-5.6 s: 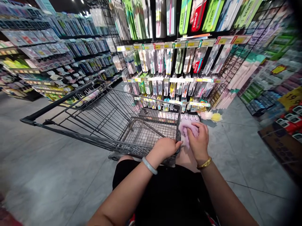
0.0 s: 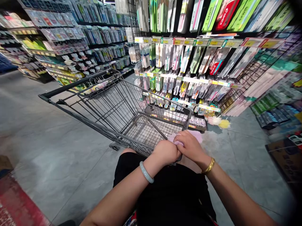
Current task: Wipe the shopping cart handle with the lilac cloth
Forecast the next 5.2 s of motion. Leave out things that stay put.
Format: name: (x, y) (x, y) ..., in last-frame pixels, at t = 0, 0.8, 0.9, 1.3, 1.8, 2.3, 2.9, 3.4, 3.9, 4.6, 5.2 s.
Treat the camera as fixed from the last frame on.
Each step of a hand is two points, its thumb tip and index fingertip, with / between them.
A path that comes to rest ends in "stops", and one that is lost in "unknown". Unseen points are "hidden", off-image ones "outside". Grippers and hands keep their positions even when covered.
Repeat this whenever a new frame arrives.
lilac cloth: (185, 137) (183, 145) (173, 142) (173, 145) (181, 146) (175, 146) (163, 145) (166, 136) (166, 141) (167, 142) (158, 139)
dark metal shopping cart: (131, 114) (131, 114) (131, 114) (131, 114) (131, 114) (131, 115) (131, 115) (132, 114) (136, 117) (139, 120) (140, 120)
left hand: (180, 148)/(174, 151) (167, 145)/(163, 148) (167, 144)/(163, 148) (155, 134)/(152, 139) (156, 135)/(154, 140) (155, 135)/(153, 140) (145, 136)/(143, 142) (137, 132)/(134, 134) (140, 135)/(137, 138) (143, 136)/(140, 139) (143, 133)/(142, 134)
right hand: (181, 140)/(176, 140) (176, 151)/(172, 151) (178, 146)/(174, 145) (176, 149)/(172, 149) (171, 150)/(167, 148) (162, 154)/(159, 143) (152, 148)/(148, 140) (151, 139)/(151, 133) (151, 141)/(151, 136) (167, 143)/(165, 139) (154, 140)/(155, 135)

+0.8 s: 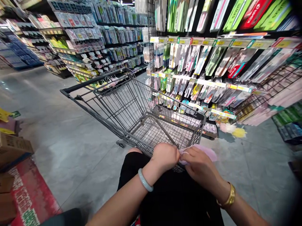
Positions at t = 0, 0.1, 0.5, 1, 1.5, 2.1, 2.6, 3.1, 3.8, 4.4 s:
lilac cloth: (197, 153) (186, 148) (186, 151) (196, 154) (188, 153) (175, 149) (179, 141) (177, 146) (178, 147) (169, 143)
dark metal shopping cart: (143, 114) (143, 114) (143, 114) (143, 114) (143, 115) (143, 115) (144, 114) (148, 117) (150, 120) (152, 121)
left hand: (179, 150)/(173, 153) (179, 149)/(174, 152) (167, 137)/(162, 142) (167, 138)/(164, 142) (167, 138)/(163, 142) (156, 138)/(153, 144) (148, 133)/(145, 135) (151, 136)/(147, 139) (154, 137)/(150, 141) (155, 134)/(153, 135)
right hand: (189, 158)/(184, 157) (191, 153)/(187, 151) (188, 156)/(185, 155) (184, 156)/(179, 153) (172, 159)/(170, 147) (162, 151)/(159, 143) (162, 141)/(162, 135) (162, 144)/(162, 138) (178, 148)/(176, 143) (165, 144)/(166, 138)

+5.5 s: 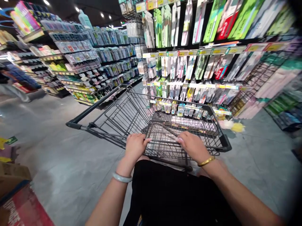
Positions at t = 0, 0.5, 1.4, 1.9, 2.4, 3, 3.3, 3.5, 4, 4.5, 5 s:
lilac cloth: (178, 140) (208, 138) (213, 158) (210, 155) (213, 147) (185, 141) (183, 140) (184, 139) (177, 139) (162, 139) (164, 151)
dark metal shopping cart: (149, 127) (148, 122) (158, 118) (156, 119) (159, 119) (156, 118) (155, 118) (154, 119) (153, 118) stops
left hand: (150, 139)/(144, 143) (187, 135)/(178, 136) (211, 140)/(195, 143) (211, 138)/(195, 143) (209, 156)/(219, 139) (179, 142)/(186, 137) (187, 149)/(186, 134) (181, 143)/(186, 136) (172, 141)/(177, 138) (162, 147)/(166, 145) (160, 153)/(162, 150)
right hand: (179, 139)/(180, 139) (206, 142)/(205, 139) (216, 161)/(212, 157) (214, 158)/(207, 154) (225, 140)/(216, 136) (193, 132)/(194, 139) (190, 132)/(193, 138) stops

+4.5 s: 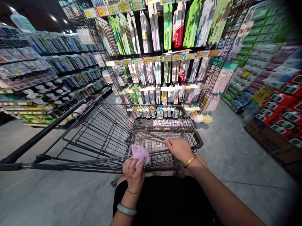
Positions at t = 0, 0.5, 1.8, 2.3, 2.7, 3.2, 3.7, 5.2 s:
lilac cloth: (140, 155) (145, 167) (152, 160) (92, 164) (102, 171) (111, 172) (123, 178) (176, 142)
left hand: (141, 165)/(145, 162) (141, 171)/(143, 166) (146, 166)/(150, 159) (89, 165)/(83, 163) (98, 167)/(89, 167) (110, 167)/(104, 166) (118, 167)/(114, 166) (160, 142)/(154, 145)
right hand: (166, 141)/(170, 147) (166, 141)/(170, 147) (166, 141)/(170, 147) (166, 142)/(170, 148) (165, 142)/(170, 148) (165, 142)/(169, 148) (165, 142)/(169, 148) (177, 142)/(174, 144)

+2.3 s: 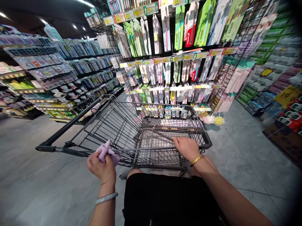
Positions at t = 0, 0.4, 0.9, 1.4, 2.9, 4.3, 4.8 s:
lilac cloth: (108, 153) (116, 160) (123, 163) (133, 169) (185, 139) (180, 144) (182, 150)
left hand: (106, 154)/(101, 152) (113, 157)/(106, 156) (122, 158)/(116, 157) (129, 159)/(125, 158) (169, 139)/(162, 141) (163, 139)/(160, 144) (163, 139)/(160, 144)
right hand: (174, 138)/(178, 145) (174, 138)/(178, 145) (174, 138)/(178, 145) (174, 138)/(178, 145) (186, 140)/(183, 141) (181, 145)/(177, 146) (181, 147)/(177, 148)

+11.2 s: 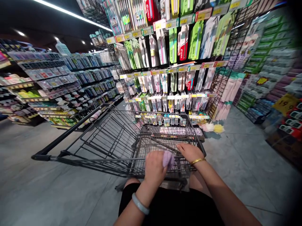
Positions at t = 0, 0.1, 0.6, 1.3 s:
lilac cloth: (168, 159) (172, 156) (162, 160) (134, 159)
left hand: (164, 160)/(166, 150) (164, 162)/(168, 152) (157, 160)/(159, 152) (131, 159)/(130, 153)
right hand: (178, 144)/(180, 148) (178, 144)/(180, 147) (160, 143)/(160, 147) (143, 149)/(150, 153)

